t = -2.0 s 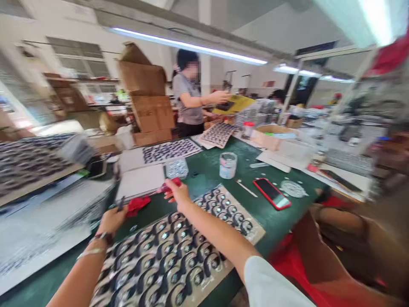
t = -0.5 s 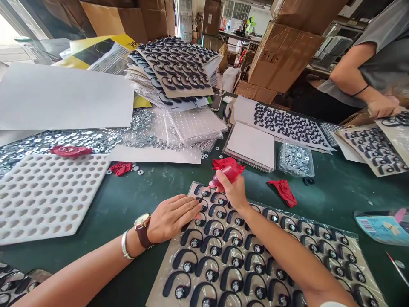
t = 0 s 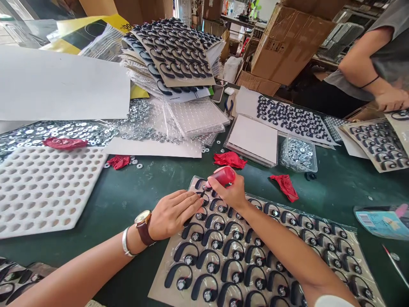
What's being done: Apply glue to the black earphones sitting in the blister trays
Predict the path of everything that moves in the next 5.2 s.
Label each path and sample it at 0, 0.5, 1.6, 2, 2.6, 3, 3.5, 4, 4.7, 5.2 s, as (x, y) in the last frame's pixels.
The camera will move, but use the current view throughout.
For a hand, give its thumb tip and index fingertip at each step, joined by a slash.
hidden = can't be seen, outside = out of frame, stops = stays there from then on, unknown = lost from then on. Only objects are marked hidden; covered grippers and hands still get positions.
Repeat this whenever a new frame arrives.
red glue bottle: (221, 177) (222, 178) (221, 184) (224, 181) (225, 181) (225, 180) (226, 180) (224, 181) (219, 186) (238, 179)
black tweezers: hidden hidden hidden hidden hidden (186, 205) (186, 194) (184, 190) (185, 179) (173, 184)
left hand: (199, 212)/(205, 202) (199, 211)/(206, 202) (198, 208)/(204, 201) (197, 208)/(203, 201) (198, 207)/(204, 200) (196, 202)/(202, 197) (193, 194)/(197, 192) (194, 190)/(197, 189) (193, 180)/(195, 182) (182, 185)/(186, 183)
right hand: (210, 179)/(214, 176) (211, 180)/(215, 175) (207, 187)/(213, 179) (211, 182)/(217, 177) (212, 182)/(219, 178) (212, 182)/(218, 180) (213, 181)/(218, 179) (211, 183)/(216, 181) (204, 191)/(211, 183) (258, 170)/(254, 170)

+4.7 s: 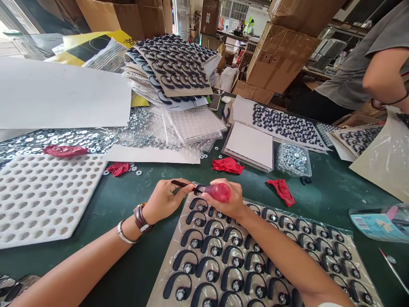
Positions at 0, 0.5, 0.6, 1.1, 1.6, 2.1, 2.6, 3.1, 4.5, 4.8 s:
red glue bottle: (218, 192) (235, 185) (239, 183) (256, 176) (256, 176) (256, 176) (234, 170) (252, 156) (217, 203) (219, 204)
black tweezers: (185, 185) (173, 190) (170, 187) (177, 198) (183, 206) (188, 214) (163, 213) (180, 219) (182, 249) (181, 247)
crumpled red cloth: (228, 165) (228, 165) (228, 165) (213, 168) (214, 167) (215, 166) (223, 166) stops
left hand: (192, 186)/(194, 188) (182, 191)/(186, 189) (177, 188)/(182, 185) (186, 212)/(195, 207) (190, 214)/(196, 202) (188, 212)/(186, 209) (163, 215)/(183, 202) (179, 233)/(190, 220) (189, 237)/(203, 227) (192, 234)/(201, 226)
right hand: (203, 197)/(210, 189) (255, 175)/(251, 175) (253, 176)/(250, 176) (213, 168)/(211, 169) (201, 200)/(207, 203) (226, 174)/(212, 166) (236, 167)/(232, 163) (244, 149)/(239, 155) (202, 205)/(208, 200) (203, 205)/(210, 200)

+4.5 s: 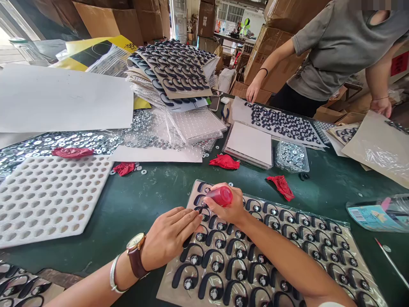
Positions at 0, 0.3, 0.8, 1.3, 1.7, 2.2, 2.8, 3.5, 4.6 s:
red glue bottle: (220, 196) (222, 197) (224, 197) (224, 199) (224, 197) (223, 198) (221, 197) (228, 194) (225, 210)
black tweezers: (189, 239) (188, 238) (188, 235) (187, 228) (187, 217) (187, 207) (184, 199) (180, 234) (181, 259)
left hand: (196, 228)/(208, 219) (198, 226)/(206, 218) (193, 223)/(204, 217) (196, 221)/(204, 216) (194, 216)/(200, 212) (192, 208)/(197, 206) (193, 200)/(196, 201) (191, 228)/(198, 222) (188, 246)/(202, 236)
right hand: (206, 199)/(212, 195) (208, 199)/(214, 195) (209, 199)/(216, 194) (209, 200)/(216, 199) (209, 200)/(215, 196) (208, 201)/(214, 196) (207, 201)/(212, 196) (214, 196)/(218, 196) (210, 212)/(214, 207)

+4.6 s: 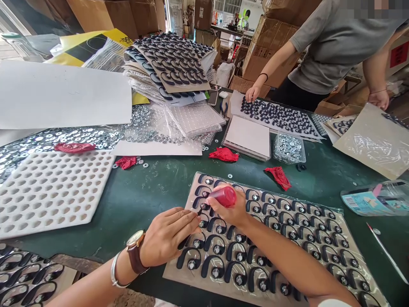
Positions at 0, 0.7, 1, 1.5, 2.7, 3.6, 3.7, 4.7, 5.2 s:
red glue bottle: (224, 196) (225, 199) (226, 200) (226, 201) (222, 202) (246, 170) (245, 169) hidden hidden
black tweezers: (184, 241) (184, 237) (183, 236) (181, 230) (182, 209) (164, 229) (164, 231) hidden hidden
left hand: (190, 230)/(202, 221) (194, 227)/(203, 220) (194, 226)/(203, 220) (194, 223)/(203, 218) (189, 208)/(196, 207) (166, 229)/(176, 222) (163, 235)/(173, 226) (215, 275)/(219, 252) (211, 278)/(218, 256)
right hand: (210, 200)/(214, 196) (211, 200)/(215, 196) (210, 202)/(216, 197) (210, 204)/(216, 199) (207, 207)/(212, 200) (250, 166)/(245, 162) (251, 164)/(246, 161) (243, 167)/(241, 164) (242, 168)/(239, 164)

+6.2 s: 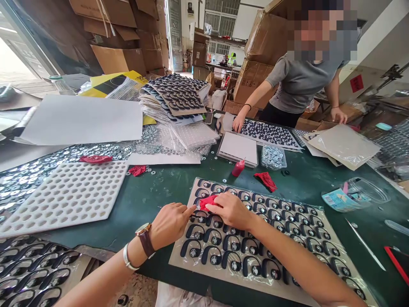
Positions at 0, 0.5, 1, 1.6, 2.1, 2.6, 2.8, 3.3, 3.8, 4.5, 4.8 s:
red glue bottle: (238, 169) (238, 169) (232, 182) (221, 201) (215, 209) (217, 211) (215, 212) (215, 212) (218, 209) stops
black tweezers: (168, 214) (169, 219) (170, 225) (181, 260) (184, 257) (185, 256) (185, 254) (183, 250) (181, 247) (182, 240) (182, 234)
crumpled red cloth: (208, 203) (209, 198) (212, 164) stops
left hand: (187, 214)/(196, 208) (189, 215)/(199, 208) (169, 226)/(185, 215) (191, 246)/(200, 234) (193, 243)/(202, 234) (185, 243)/(200, 234) (185, 242)/(200, 233) (191, 241)/(200, 232) (191, 239)/(199, 230) (193, 235)/(200, 228) (192, 231)/(199, 226)

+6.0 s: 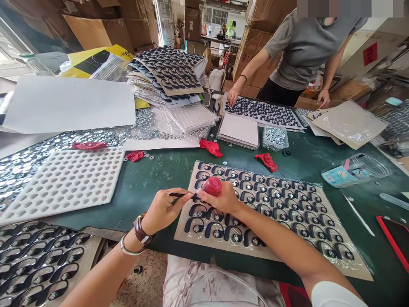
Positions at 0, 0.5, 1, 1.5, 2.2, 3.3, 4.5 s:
red glue bottle: (212, 188) (221, 198) (216, 202) (219, 204) (220, 205) (216, 208) (232, 196)
black tweezers: (181, 195) (178, 256) (179, 255) (178, 252) (177, 246) (175, 216) (178, 236)
left hand: (190, 196)/(193, 198) (191, 241)/(197, 233) (192, 239)/(198, 232) (190, 238)/(198, 230) (189, 235)/(197, 229) (184, 216)/(190, 217) (190, 229)/(196, 229)
right hand: (199, 192)/(208, 194) (209, 199)/(210, 202) (202, 209)/(207, 206) (205, 208)/(211, 206) (206, 209)/(212, 209) (202, 214)/(207, 210) (223, 197)/(221, 199)

